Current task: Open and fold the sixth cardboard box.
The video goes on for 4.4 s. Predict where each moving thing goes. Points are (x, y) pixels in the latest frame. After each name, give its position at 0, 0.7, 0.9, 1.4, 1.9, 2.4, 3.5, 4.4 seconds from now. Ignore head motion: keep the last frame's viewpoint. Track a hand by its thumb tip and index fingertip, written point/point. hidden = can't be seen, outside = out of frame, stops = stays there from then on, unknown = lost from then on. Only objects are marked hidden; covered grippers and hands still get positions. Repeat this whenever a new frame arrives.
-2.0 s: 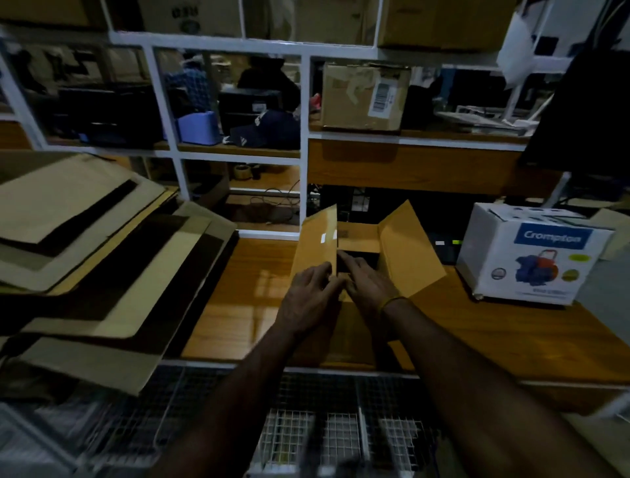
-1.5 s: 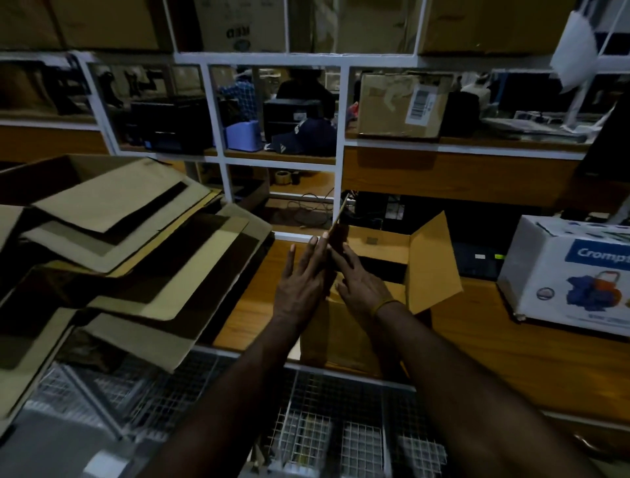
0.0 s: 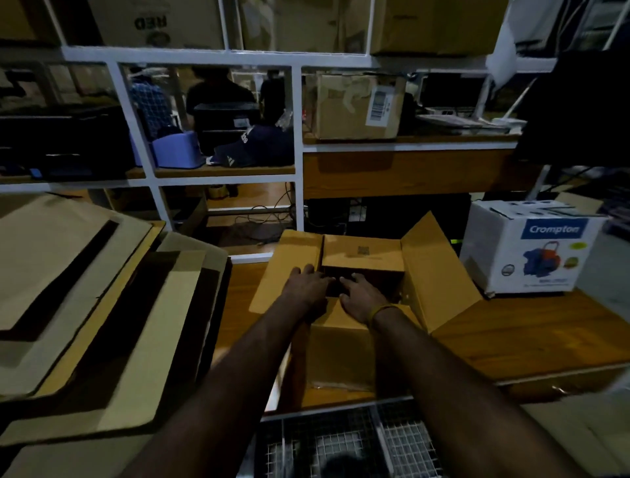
brown cardboard box: (356, 301) (359, 290) (365, 288) (367, 288) (371, 296) (372, 298) (415, 332) (412, 324)
left hand: (324, 296)/(330, 275) (337, 255)/(352, 233) (342, 235)/(358, 211) (346, 238)/(354, 218) (343, 232)/(346, 228) (345, 244)/(348, 232) (390, 293)/(378, 314) (372, 389)/(370, 329)
right hand: (341, 294)/(343, 276) (373, 253)/(371, 227) (376, 246)/(375, 218) (381, 242)/(375, 222) (388, 234)/(379, 227) (378, 241)/(377, 235) (437, 310)/(440, 312) (440, 394)/(442, 346)

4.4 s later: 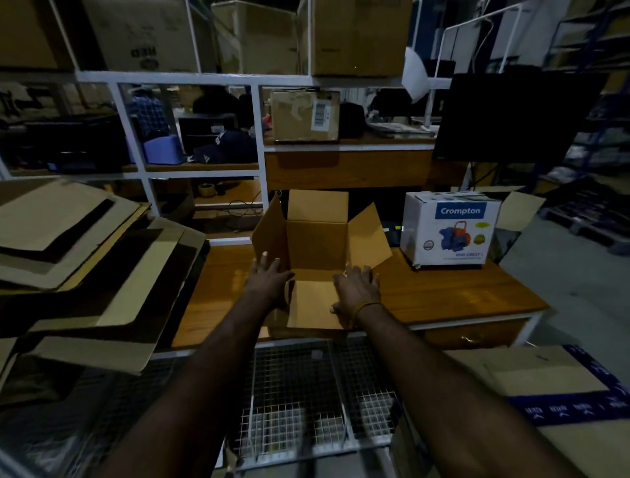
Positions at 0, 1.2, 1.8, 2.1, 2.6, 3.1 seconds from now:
brown cardboard box: (317, 264) (302, 256) (287, 275) (260, 279) (134, 208) outside
left hand: (286, 306)/(291, 269) (275, 286)/(282, 272) (257, 305)/(259, 291) (221, 311)/(226, 299) (82, 261)/(91, 233) outside
right hand: (332, 308)/(339, 280) (319, 289)/(329, 274) (307, 308)/(317, 294) (285, 316)/(297, 297) (179, 262)/(191, 236) outside

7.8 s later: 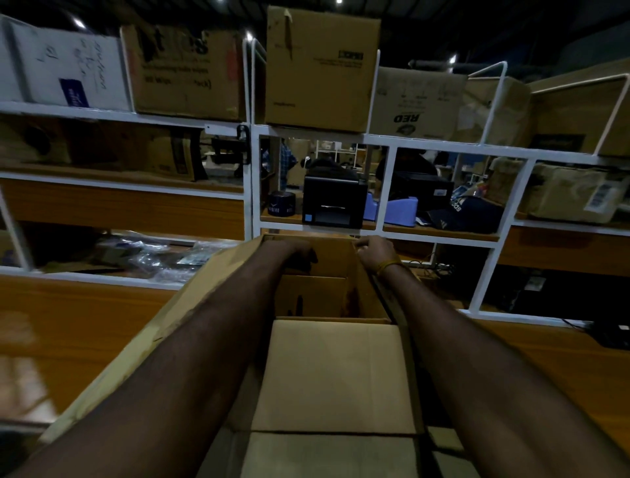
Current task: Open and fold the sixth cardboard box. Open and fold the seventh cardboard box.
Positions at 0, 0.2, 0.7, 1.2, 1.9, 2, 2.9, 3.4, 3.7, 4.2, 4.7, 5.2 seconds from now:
brown cardboard box: (320, 284) (324, 284) (350, 293) (343, 312) hidden hidden hidden hidden hidden hidden hidden hidden
right hand: (362, 251)/(354, 243) (366, 254)/(360, 248) (387, 278)/(386, 266) (473, 389)/(469, 367) outside outside outside outside outside outside outside outside

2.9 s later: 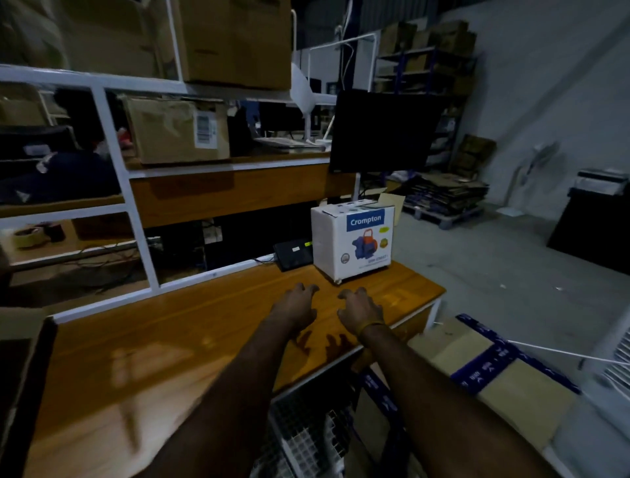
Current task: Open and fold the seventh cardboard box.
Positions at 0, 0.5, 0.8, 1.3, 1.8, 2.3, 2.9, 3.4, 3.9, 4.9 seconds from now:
white Crompton pump box: (353, 240) (353, 240) (353, 239) (358, 245) (370, 245) (386, 273) (383, 278) (369, 277) (337, 289) (218, 313)
left hand: (314, 305)/(315, 280) (334, 255)/(335, 236) (343, 229)/(338, 211) (348, 220)/(345, 221) (361, 233)/(351, 210) (386, 275)/(385, 249) (366, 279)/(366, 265) (361, 265)/(351, 260) (328, 282)/(318, 278) (195, 417)/(190, 361)
right hand: (340, 305)/(340, 292) (348, 257)/(351, 245) (350, 229)/(355, 216) (357, 220)/(363, 219) (377, 244)/(380, 236) (392, 254)/(414, 252) (401, 269)/(409, 266) (409, 265)/(428, 269) (379, 278)/(392, 273) (272, 370)/(281, 336)

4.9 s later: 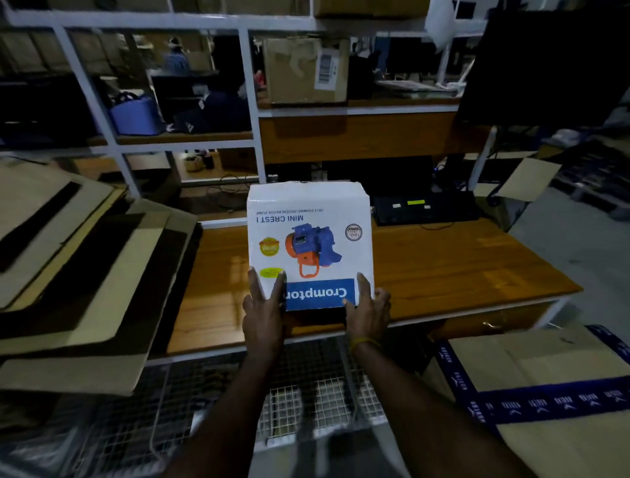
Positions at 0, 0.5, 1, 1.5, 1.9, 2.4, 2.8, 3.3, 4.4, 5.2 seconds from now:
white Crompton pump box: (310, 246) (309, 237) (312, 237) (312, 229) (304, 225) (293, 222) (284, 228) (292, 233) (305, 239) (303, 239)
left hand: (277, 318)/(280, 275) (292, 286)/(281, 241) (296, 239)/(284, 206) (305, 213)/(291, 208) (298, 197)/(283, 192) (281, 189)/(280, 191) (280, 201)/(280, 197) (301, 200)/(301, 180) (344, 213)/(353, 208) (338, 209)/(341, 206)
right hand: (344, 305)/(359, 279) (329, 288)/(353, 244) (328, 235)/(343, 197) (326, 221)/(327, 195) (326, 209)/(326, 187) (318, 201)/(322, 189) (304, 199)/(315, 192) (306, 214)/(322, 201) (344, 213)/(361, 227) (341, 212)/(345, 212)

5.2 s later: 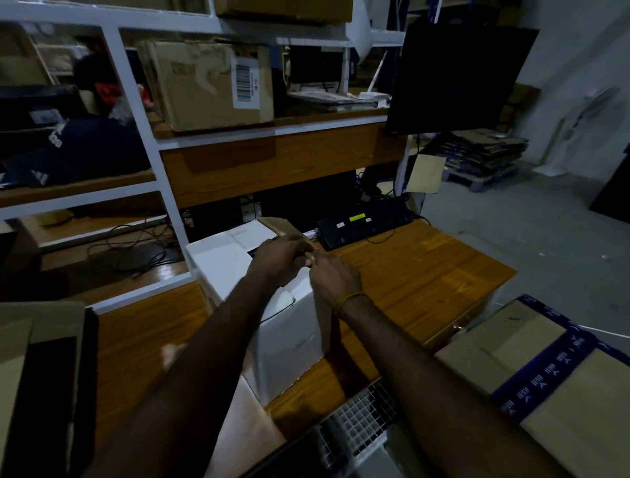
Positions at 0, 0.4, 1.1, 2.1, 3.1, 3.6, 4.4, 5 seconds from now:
white Crompton pump box: (271, 307) (273, 308) (260, 309) (243, 319) (244, 319) (243, 312) stops
left hand: (307, 258)/(308, 253) (276, 254)/(271, 248) (204, 248)/(207, 236) (161, 291)/(138, 297) (182, 297)/(176, 303) (200, 294)/(184, 255) (180, 271)/(173, 232) (178, 255)/(174, 235)
right hand: (314, 262)/(315, 259) (290, 277)/(284, 259) (229, 310)/(214, 268) (199, 363)/(176, 340) (219, 306)/(212, 304) (221, 280)/(213, 254) (220, 250)/(209, 224) (218, 237)/(211, 228)

